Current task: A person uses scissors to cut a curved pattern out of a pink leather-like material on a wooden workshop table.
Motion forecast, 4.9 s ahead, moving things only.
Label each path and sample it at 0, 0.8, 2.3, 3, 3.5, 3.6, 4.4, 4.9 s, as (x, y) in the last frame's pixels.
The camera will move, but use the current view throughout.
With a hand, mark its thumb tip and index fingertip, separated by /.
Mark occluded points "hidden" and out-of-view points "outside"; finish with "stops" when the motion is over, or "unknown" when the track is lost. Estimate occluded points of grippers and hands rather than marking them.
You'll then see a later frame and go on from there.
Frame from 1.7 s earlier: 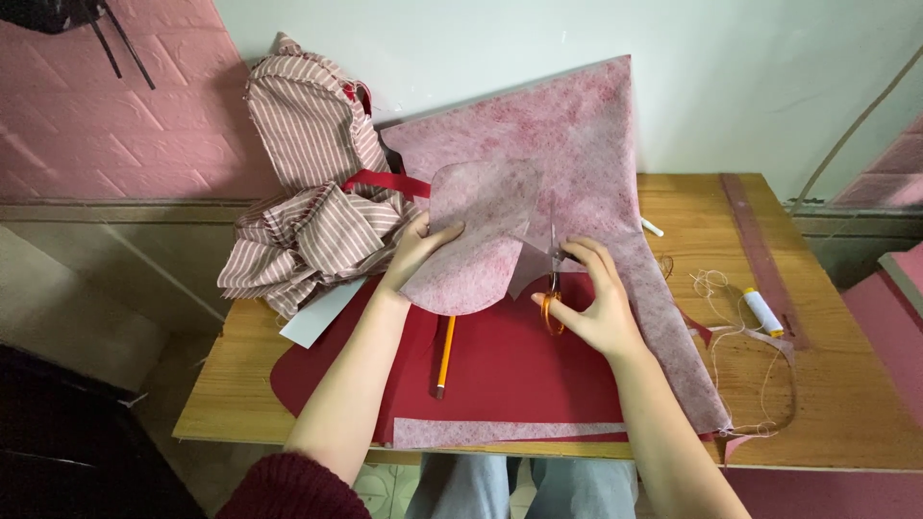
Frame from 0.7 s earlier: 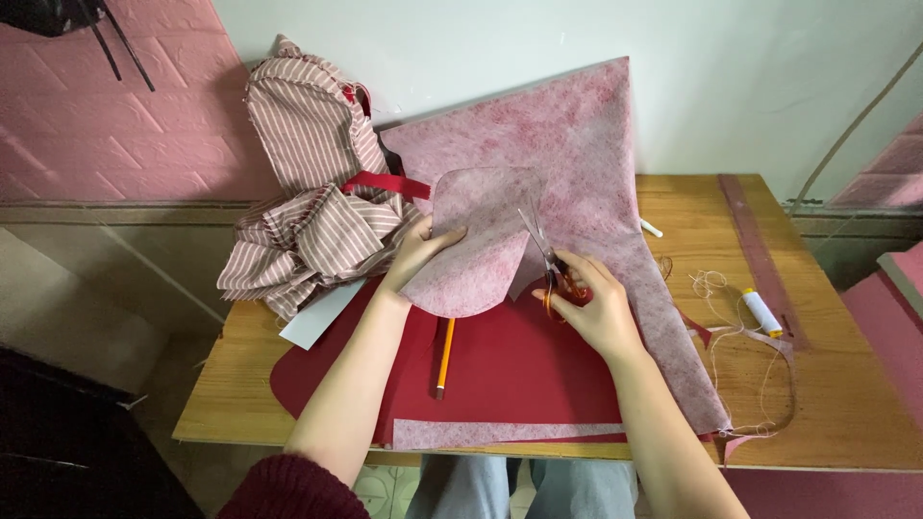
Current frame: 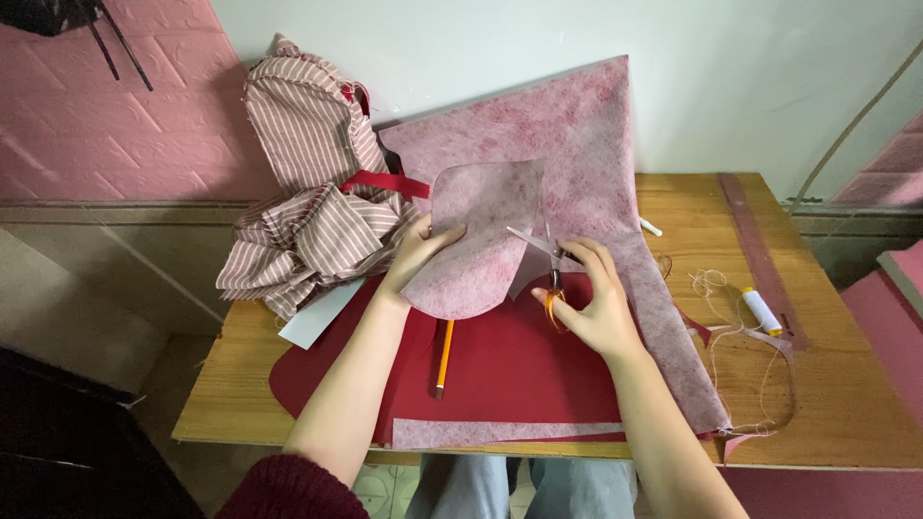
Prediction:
orange-handled scissors: (554, 270) (553, 263) (560, 265) (567, 263) (576, 271) stops
right hand: (534, 293)/(559, 244) (536, 293)/(556, 252) (547, 284)/(564, 260) (546, 285)/(568, 258) (540, 284)/(572, 253) (538, 289)/(563, 256) (557, 277)/(573, 265) (544, 281)/(572, 250)

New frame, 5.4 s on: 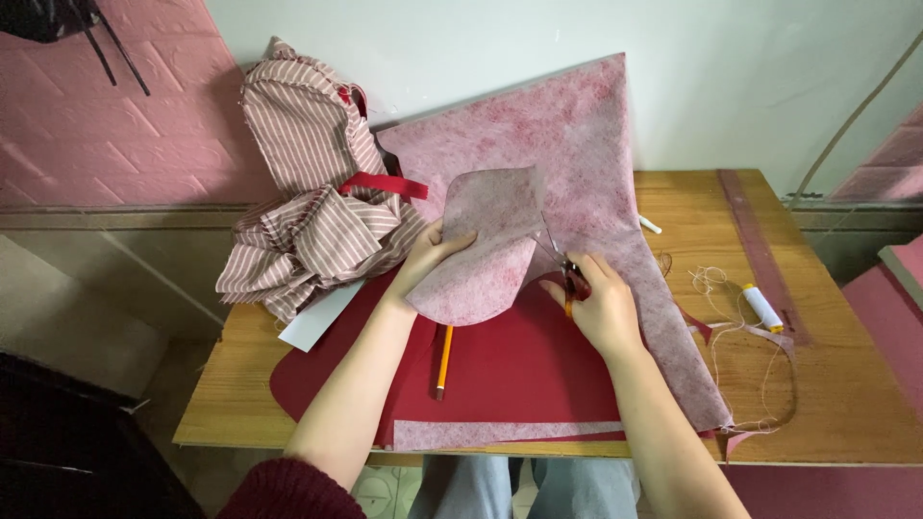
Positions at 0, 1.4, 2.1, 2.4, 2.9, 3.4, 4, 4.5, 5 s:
orange-handled scissors: (565, 268) (574, 265) (581, 263) (582, 262) (588, 261) (591, 256) (591, 257) (594, 259) (605, 257)
rounded pink leather cutout: (483, 245) (508, 251) (507, 259) (506, 259) (501, 252) (489, 236) (483, 221) (500, 235) (516, 263)
left hand: (482, 234)/(478, 216) (492, 234)/(482, 225) (493, 239)/(485, 232) (494, 235)/(483, 233) (465, 230)/(460, 232) (457, 215)/(454, 229) (453, 210)/(456, 206) (465, 220)/(464, 199) (490, 238)/(483, 210)
right hand: (545, 289)/(564, 261) (559, 272)/(553, 285) (563, 269)/(562, 276) (562, 269)/(563, 276) (563, 267)/(571, 267) (560, 265)/(577, 253) (563, 267)/(577, 256) (560, 271)/(579, 260) (570, 262)/(593, 255)

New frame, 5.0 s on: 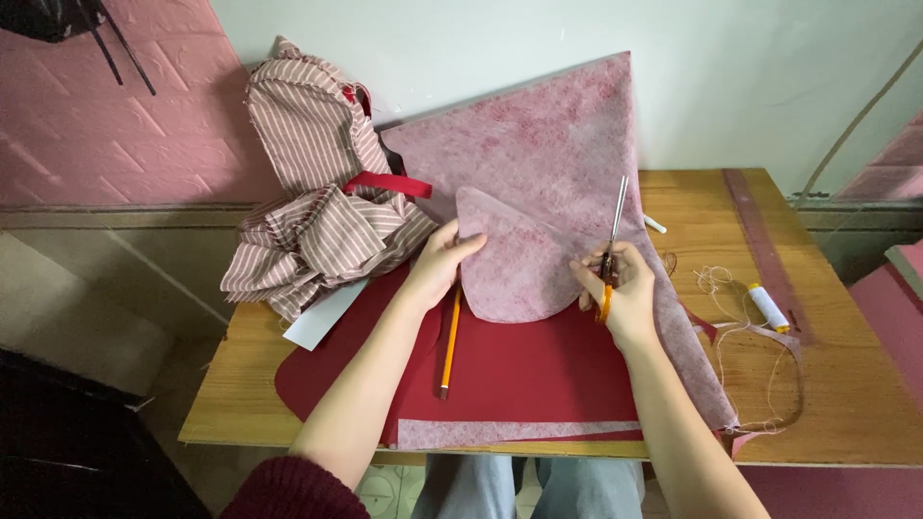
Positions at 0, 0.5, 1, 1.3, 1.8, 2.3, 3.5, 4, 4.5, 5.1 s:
orange-handled scissors: (609, 257) (612, 258) (625, 255) (601, 261) (647, 254) (626, 254) (674, 256) (648, 253) (620, 255) (626, 252)
rounded pink leather cutout: (519, 262) (514, 249) (521, 255) (503, 239) (538, 245) (526, 249) (558, 245) (541, 209) (540, 207) (556, 223)
left hand: (493, 238)/(486, 210) (478, 226)/(478, 210) (483, 228)/(472, 199) (470, 212)/(454, 190) (453, 205)/(460, 209) (468, 224)/(460, 199) (497, 255)/(490, 256) (488, 227)/(479, 230) (492, 230)/(482, 230) (515, 253)/(502, 227)
right hand: (573, 262)/(596, 254) (580, 259)/(602, 252) (586, 255)/(613, 248) (566, 269)/(591, 264) (613, 249)/(639, 247) (591, 253)/(614, 253) (638, 247)/(666, 248) (616, 242)/(636, 244) (593, 247)/(600, 244) (595, 254)/(610, 246)

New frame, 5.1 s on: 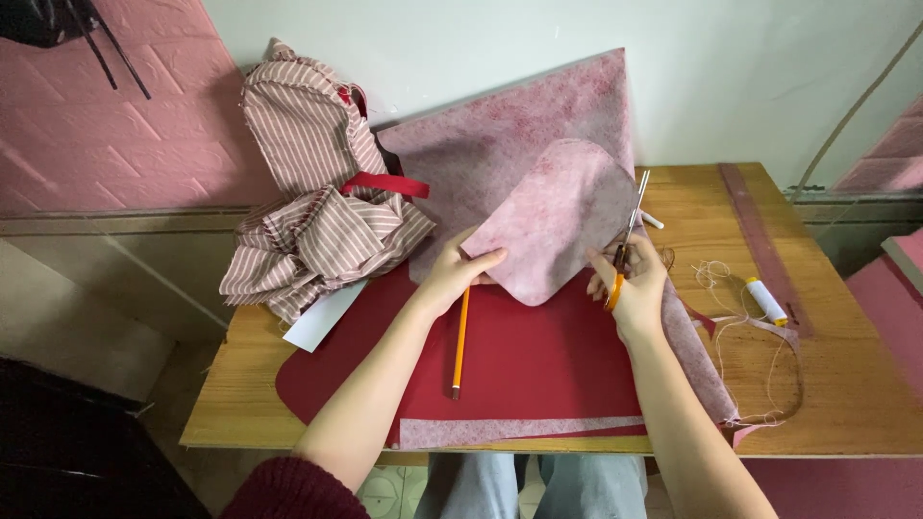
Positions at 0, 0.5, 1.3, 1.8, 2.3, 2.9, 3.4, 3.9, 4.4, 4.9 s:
orange-handled scissors: (623, 248) (627, 246) (628, 247) (627, 246) (624, 247) (633, 246) (636, 247) (631, 246) (619, 248) (602, 252)
rounded pink leather cutout: (552, 221) (552, 230) (555, 218) (556, 217) (554, 219) (557, 218) (558, 217) (532, 194) (495, 157) (519, 170)
left hand: (512, 251)/(499, 225) (512, 263)/(508, 242) (502, 252)/(505, 257) (504, 251)/(507, 249) (505, 251)/(508, 251) (518, 255)/(520, 265) (517, 265)/(519, 264) (510, 247)/(511, 263) (491, 220)/(498, 242) (500, 235)/(502, 251)
right hand: (591, 251)/(607, 243) (595, 251)/(611, 242) (597, 248)/(614, 241) (596, 248)/(612, 242) (593, 250)/(608, 242) (601, 247)/(618, 240) (605, 247)/(624, 240) (607, 239)/(614, 240) (596, 243)/(601, 242) (580, 251)/(579, 247)

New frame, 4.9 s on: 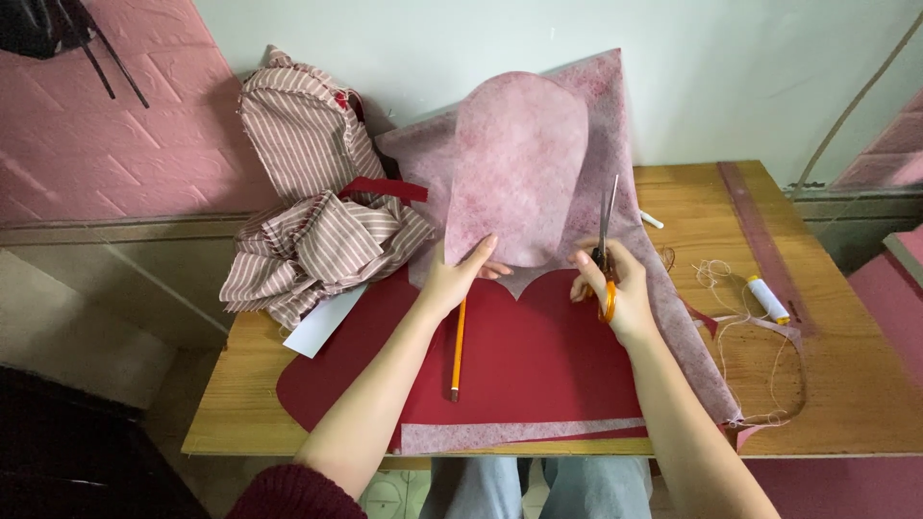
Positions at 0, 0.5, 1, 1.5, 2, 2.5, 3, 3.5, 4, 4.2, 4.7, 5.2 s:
orange-handled scissors: (601, 252) (607, 251) (618, 249) (620, 249) (621, 249) (620, 250) (630, 246) (630, 246) (619, 253) (614, 254) (613, 254) (630, 251)
rounded pink leather cutout: (516, 172) (550, 194) (561, 206) (562, 210) (563, 209) (562, 207) (558, 204) (563, 212) (540, 242) (540, 247) (534, 253) (510, 224)
left hand: (499, 236)/(501, 252) (514, 254)/(514, 268) (524, 265)/(523, 281) (525, 268)/(524, 282) (524, 268)/(523, 280) (524, 265)/(524, 277) (519, 264)/(519, 271) (521, 272)/(525, 268) (475, 223)/(502, 225) (495, 265)/(485, 238) (503, 264)/(493, 226) (480, 253)/(459, 225)
right hand: (579, 251)/(579, 247) (583, 250)/(575, 251) (597, 248)/(596, 261) (598, 241)/(603, 267) (597, 240)/(603, 268) (588, 242)/(592, 264) (601, 240)/(602, 243) (583, 246)/(603, 242) (585, 257)/(601, 247) (578, 268)/(597, 261) (581, 264)/(594, 249) (606, 244)/(603, 223)

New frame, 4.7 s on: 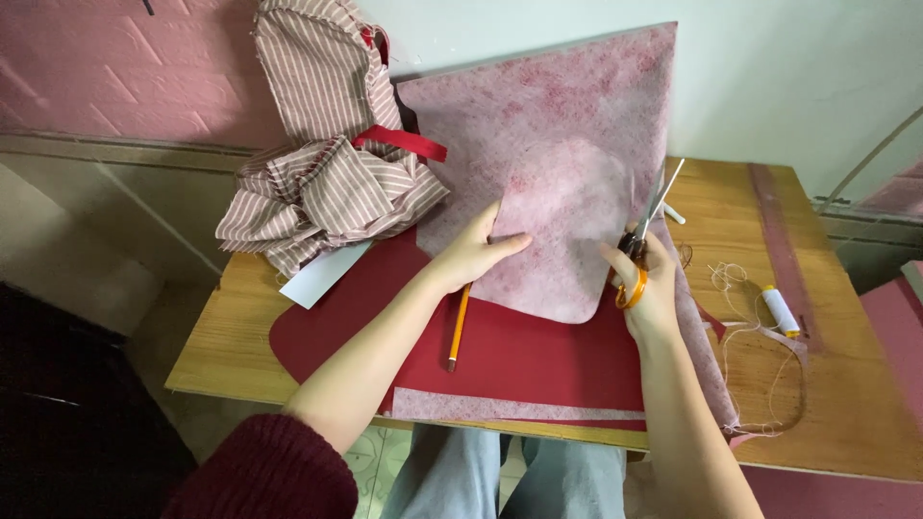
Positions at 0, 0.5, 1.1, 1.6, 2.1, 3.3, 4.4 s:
orange-handled scissors: (636, 242) (657, 242) (644, 236) (619, 233) (610, 234) (730, 250) (638, 230)
rounded pink leather cutout: (554, 231) (532, 197) (529, 190) (529, 189) (535, 198) (647, 198) (551, 216)
left hand: (520, 238)/(515, 197) (497, 223)/(477, 192) (500, 210)/(481, 179) (487, 209)/(477, 187) (495, 208)/(487, 188) (608, 181)/(616, 172) (516, 201)/(486, 202)
right hand: (600, 249)/(616, 235) (635, 231)/(633, 208) (619, 237)/(639, 208) (615, 241)/(616, 215) (605, 242)/(606, 216) (721, 266)/(724, 247) (641, 241)/(635, 209)

